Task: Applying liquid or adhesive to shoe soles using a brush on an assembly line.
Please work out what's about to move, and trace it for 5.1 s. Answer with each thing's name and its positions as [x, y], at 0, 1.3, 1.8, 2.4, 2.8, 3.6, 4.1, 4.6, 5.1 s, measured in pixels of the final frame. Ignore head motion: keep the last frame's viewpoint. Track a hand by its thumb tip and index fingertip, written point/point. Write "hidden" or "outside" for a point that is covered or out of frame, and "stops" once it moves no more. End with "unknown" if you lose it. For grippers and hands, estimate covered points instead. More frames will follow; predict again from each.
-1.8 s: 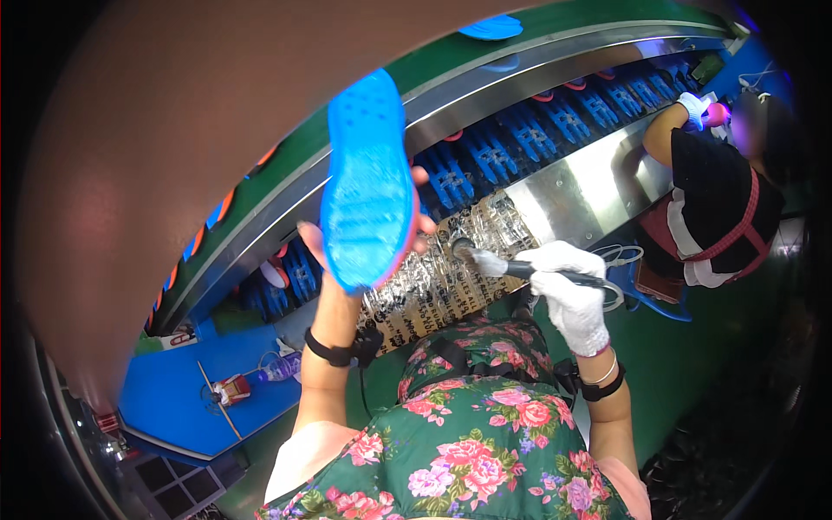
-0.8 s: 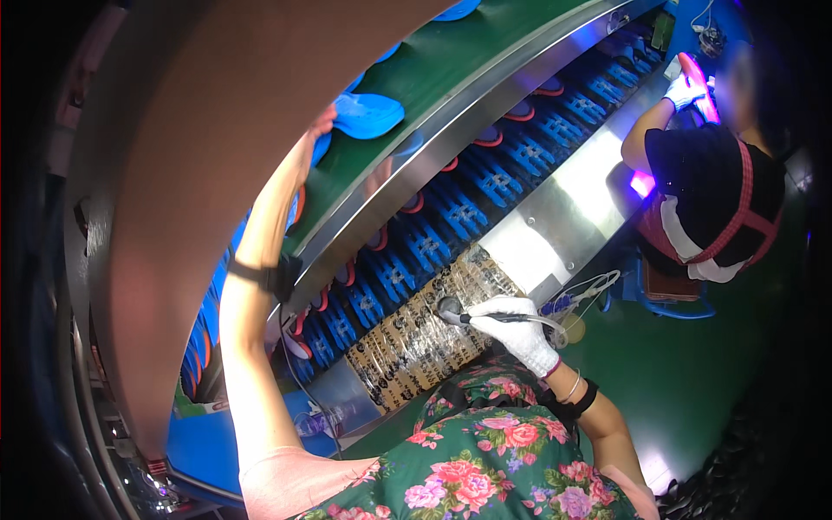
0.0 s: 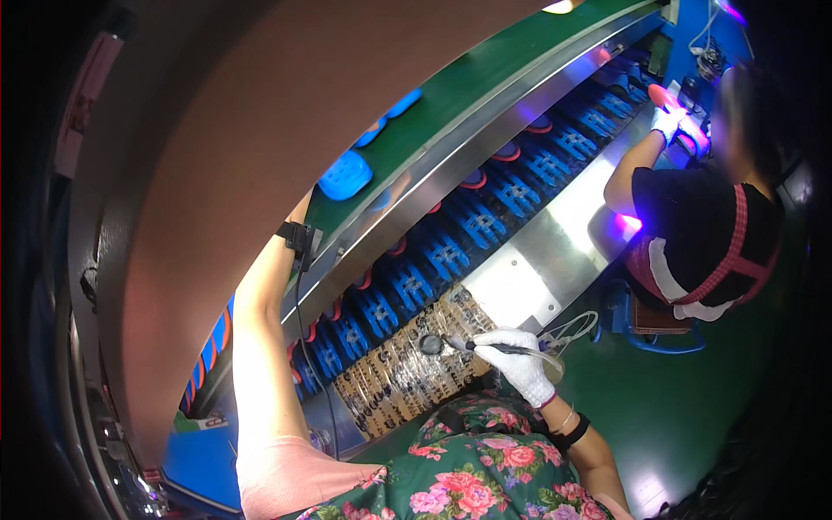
glue brush with feed tube: [484, 346] [459, 363] [474, 354] [466, 362] [452, 373] [442, 362] [371, 380] [361, 388] [360, 384]
blue shoe sole with orange trim: hidden hidden hidden [335, 155] [321, 200] [359, 361] [388, 379] [386, 381] [379, 367]
left hand: [371, 130]/[385, 99] [326, 147]/[298, 132] [389, 106]/[366, 101] [352, 153]/[324, 126] [324, 227]/[316, 221] [359, 379]/[376, 345] [341, 370]/[383, 351] [336, 374]/[385, 347] [332, 360]/[379, 333]
right hand: [480, 352]/[478, 343] [452, 369]/[449, 361] [466, 359]/[464, 352] [461, 367]/[459, 358] [445, 377]/[441, 368] [452, 366]/[446, 352] [379, 389]/[373, 381] [370, 397]/[350, 387] [373, 400]/[356, 395]

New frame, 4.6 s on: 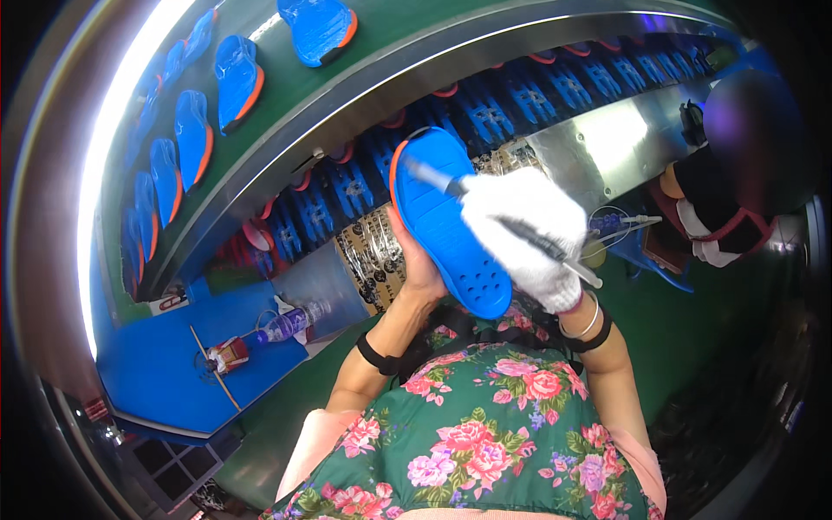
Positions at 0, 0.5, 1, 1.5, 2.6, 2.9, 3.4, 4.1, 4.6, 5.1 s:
glue brush with feed tube: [474, 199] [461, 198] [469, 235] [517, 206] [501, 235] [498, 250] [559, 159] [540, 164] [531, 195] [557, 169]
blue shoe sole with orange trim: [449, 224] [435, 206] [429, 193] [437, 168] [468, 154] [484, 165] [394, 23] [482, 175] [482, 191] [484, 167]
left hand: [379, 206]/[448, 180] [374, 187]/[434, 166] [363, 176]/[447, 156] [370, 154]/[467, 141] [400, 100]/[494, 124] [427, 96]/[504, 132] [347, 26]/outside [425, 187]/[501, 167] [461, 206]/[500, 190] [461, 172]/[511, 153]
right hand: [478, 220]/[463, 192] [472, 229]/[460, 211] [483, 246]/[473, 227] [516, 233]/[514, 215] [512, 269]/[503, 253] [510, 276]/[502, 263] [579, 169]/[574, 148] [555, 188]/[552, 163] [544, 232]/[538, 192] [558, 208]/[562, 189]

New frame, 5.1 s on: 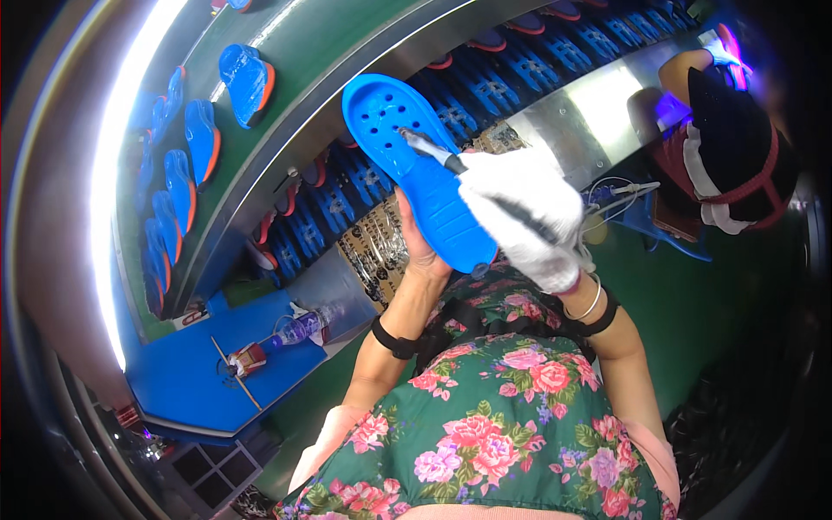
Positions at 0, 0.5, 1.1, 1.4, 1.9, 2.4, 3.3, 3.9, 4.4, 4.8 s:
glue brush with feed tube: [462, 169] [452, 237] [454, 229] [461, 226] [457, 241] [461, 252] [536, 108] [542, 198] [519, 204] [522, 209]
blue shoe sole with orange trim: [420, 173] [412, 152] [407, 145] [425, 149] [454, 153] [460, 148] [478, 159] [360, 118] [291, 45] [280, 39]
left hand: [389, 185]/[453, 151] [369, 176]/[451, 136] [349, 159]/[443, 125] [368, 157]/[452, 127] [405, 152]/[480, 149] [413, 148]/[479, 146] [440, 164]/[501, 161] [304, 179]/[409, 102] [272, 77]/[321, 32] [332, 16]/outside
right hand: [472, 208]/[467, 190] [461, 252]/[449, 240] [465, 256]/[450, 242] [468, 253]/[460, 239] [475, 266]/[463, 257] [481, 278]/[462, 269] [538, 139]/[530, 120] [557, 217]/[553, 197] [523, 209]/[517, 192] [528, 212]/[524, 196]

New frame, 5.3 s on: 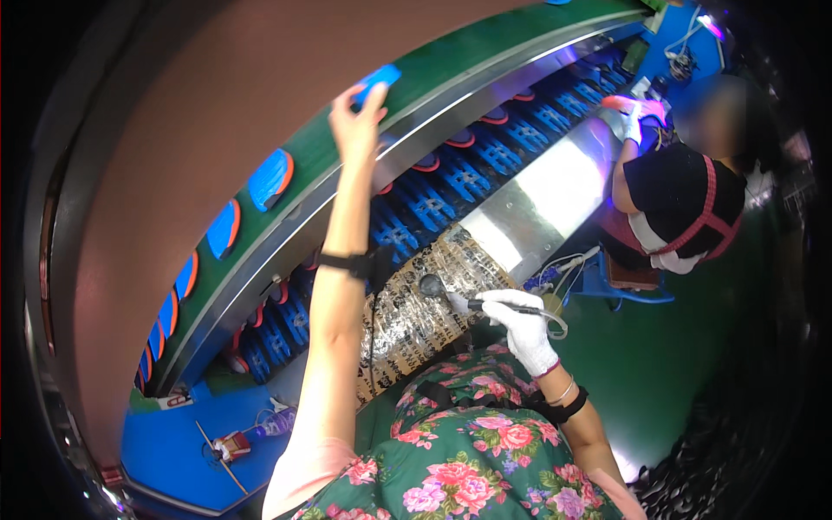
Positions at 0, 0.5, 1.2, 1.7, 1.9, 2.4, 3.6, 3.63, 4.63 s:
glue brush with feed tube: [484, 305] [492, 281] [419, 265] [407, 279] [393, 318] [410, 305] [416, 358] [415, 361] [448, 297]
blue shoe sole with orange trim: [376, 84] [360, 250] [407, 301] [405, 314] [393, 306] [389, 302] [384, 272] [386, 272] [414, 298]
left hand: [380, 91]/[366, 89] [370, 255]/[360, 235] [345, 297]/[401, 265] [354, 297]/[405, 271] [341, 297]/[397, 270] [334, 289]/[386, 266] [317, 256]/[399, 243] [319, 256]/[402, 243] [404, 287]/[427, 276]
right hand: [488, 308]/[483, 297] [504, 287]/[498, 273] [437, 290]/[430, 276] [422, 315]/[412, 298] [415, 322]/[407, 313] [423, 325]/[416, 315] [427, 373]/[412, 366] [428, 380]/[413, 373] [455, 308]/[450, 294]

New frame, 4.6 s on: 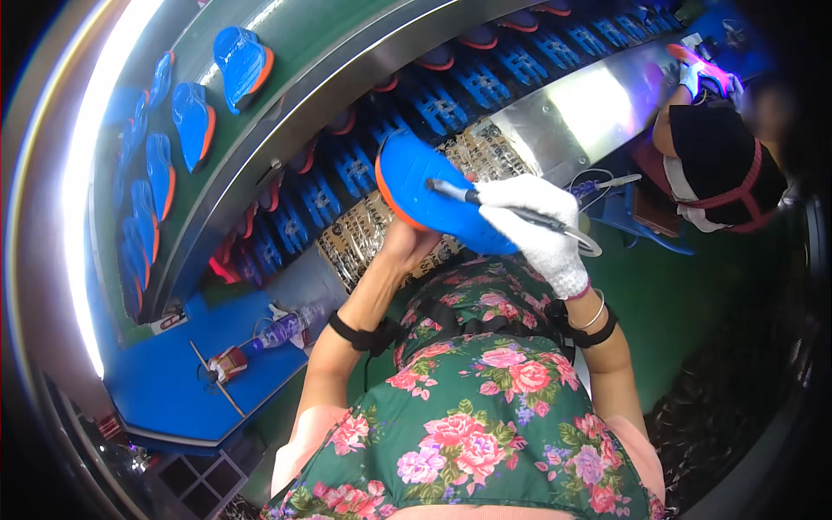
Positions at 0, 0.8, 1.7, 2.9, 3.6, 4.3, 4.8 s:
glue brush with feed tube: [484, 199] [478, 189] [453, 197] [471, 173] [467, 206] [460, 242] [475, 225]
blue shoe sole with orange trim: [438, 195] [447, 187] [430, 173] [408, 117] [447, 117] [488, 143] [489, 156]
left hand: [426, 181]/[452, 172] [395, 201]/[458, 178] [398, 181]/[462, 157] [362, 124]/[448, 102] [389, 122]/[472, 116] [441, 139]/[488, 140] [454, 149]/[486, 152]
right hand: [491, 214]/[488, 195] [492, 212]/[492, 202] [471, 222]/[465, 194] [479, 209]/[472, 192] [479, 232]/[476, 220] [478, 276]/[462, 262] [494, 259]/[479, 245]

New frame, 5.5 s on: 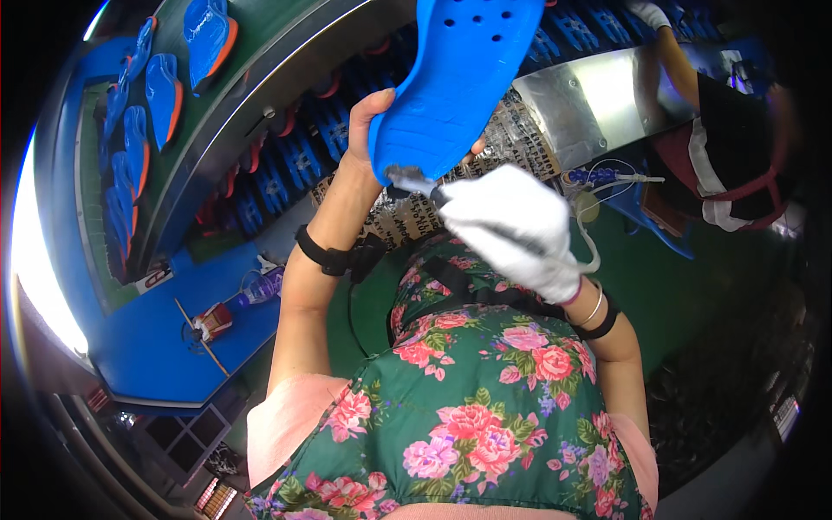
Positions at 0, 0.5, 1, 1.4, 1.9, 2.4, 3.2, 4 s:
glue brush with feed tube: [447, 200] [492, 148] [491, 184] [508, 169] [506, 172] [504, 167] [530, 168] [557, 131]
blue shoe sole with orange trim: [452, 84] [459, 95] [419, 98] outside [282, 6] outside [271, 1] [271, 1]
blue shoe sole with orange trim: hidden hidden hidden hidden hidden hidden outside [398, 55]
left hand: [380, 86]/[479, 84] [398, 90]/[477, 96] [356, 109]/[444, 93] [224, 27]/outside [240, 22]/outside outside outside [402, 84]/[392, 55]
right hand: [459, 228]/[452, 215] [507, 171]/[504, 152] [516, 192]/[514, 179] [520, 179]/[518, 160] [516, 181]/[512, 165] [512, 175]/[510, 161] [537, 178]/[534, 165] [573, 148]/[575, 126]

